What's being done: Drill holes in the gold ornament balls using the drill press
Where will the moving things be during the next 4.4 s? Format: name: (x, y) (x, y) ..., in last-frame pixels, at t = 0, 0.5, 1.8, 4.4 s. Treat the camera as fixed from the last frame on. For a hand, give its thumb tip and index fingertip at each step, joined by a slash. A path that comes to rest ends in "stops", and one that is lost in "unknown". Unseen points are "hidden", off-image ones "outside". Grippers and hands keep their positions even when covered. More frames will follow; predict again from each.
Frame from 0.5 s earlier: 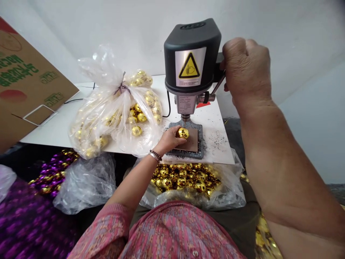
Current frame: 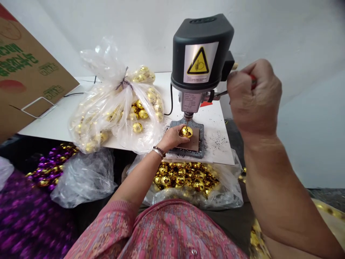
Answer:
gold ornament ball: (137, 127) (137, 127) (137, 127) (181, 130)
drill press lever with red knob: (237, 88) (230, 109) (237, 87) hidden
left hand: (189, 140)/(187, 126) (189, 140)/(188, 128) (188, 144)/(187, 131) (185, 133)/(182, 127)
right hand: (232, 75)/(240, 84) (221, 108)/(222, 112) (234, 73)/(239, 82) unknown

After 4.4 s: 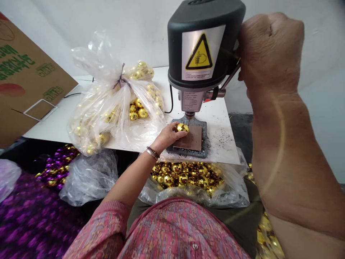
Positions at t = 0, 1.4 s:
left hand: (187, 133)/(183, 126) (191, 139)/(190, 125)

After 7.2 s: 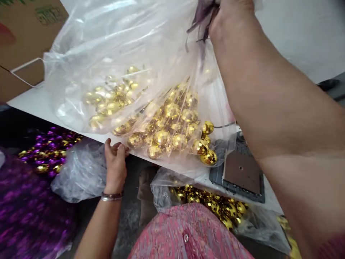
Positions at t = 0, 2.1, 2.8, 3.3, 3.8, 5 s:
gold ornament ball: hidden hidden hidden (206, 216) (208, 214) (238, 194)
tied plastic bag of gold balls: (148, 101) (165, 117) (172, 125) stops
left hand: (123, 142)/(110, 134) (179, 174)/(178, 161) (198, 216)/(202, 214) (200, 219)/(201, 207) (215, 230)/(211, 206) (247, 196)/(233, 187)

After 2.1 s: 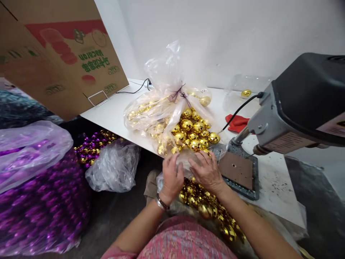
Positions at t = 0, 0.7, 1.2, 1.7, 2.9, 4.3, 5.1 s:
gold ornament ball: hidden hidden (208, 223) (210, 222) (226, 182) (238, 158) (240, 158)
open plastic bag of gold balls: (210, 210) (210, 210) (210, 210) (210, 210) (210, 210) (210, 210) (218, 209)
left hand: (180, 163)/(180, 154) (199, 220)/(204, 220) (201, 223)/(204, 214) (216, 238)/(214, 214) (232, 182)/(224, 179) (241, 170)/(240, 157) (239, 168)/(241, 158)
right hand: (190, 169)/(187, 162) (199, 230)/(196, 219) unknown

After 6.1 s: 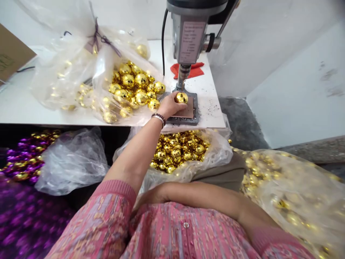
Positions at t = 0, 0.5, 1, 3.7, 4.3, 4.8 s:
drill press lever with red knob: (231, 11) (231, 11) (231, 11) hidden (226, 58) (225, 56)

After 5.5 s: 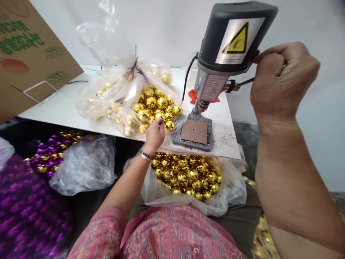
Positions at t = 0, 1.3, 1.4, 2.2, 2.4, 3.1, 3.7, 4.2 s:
gold ornament ball: (160, 117) (183, 133) (187, 128) (196, 124) (196, 124) (196, 124) (196, 125) (190, 162)
drill press lever with red knob: (256, 78) (258, 81) (257, 81) (259, 78) (257, 81) (246, 102) (244, 100) (262, 76)
left hand: (165, 126)/(167, 124) (189, 136)/(185, 132) (193, 131)/(189, 128) (197, 130)/(196, 118) (198, 132)/(196, 118) (198, 132)/(197, 120) (199, 132)/(197, 121) (187, 145)/(187, 134)
right hand: (270, 62)/(249, 62) (260, 66)/(247, 67) (261, 64)/(247, 67) (259, 60)/(245, 66) (256, 66)/(244, 69) (242, 98)/(233, 91) (247, 94)/(237, 88) (269, 55)/(252, 57)

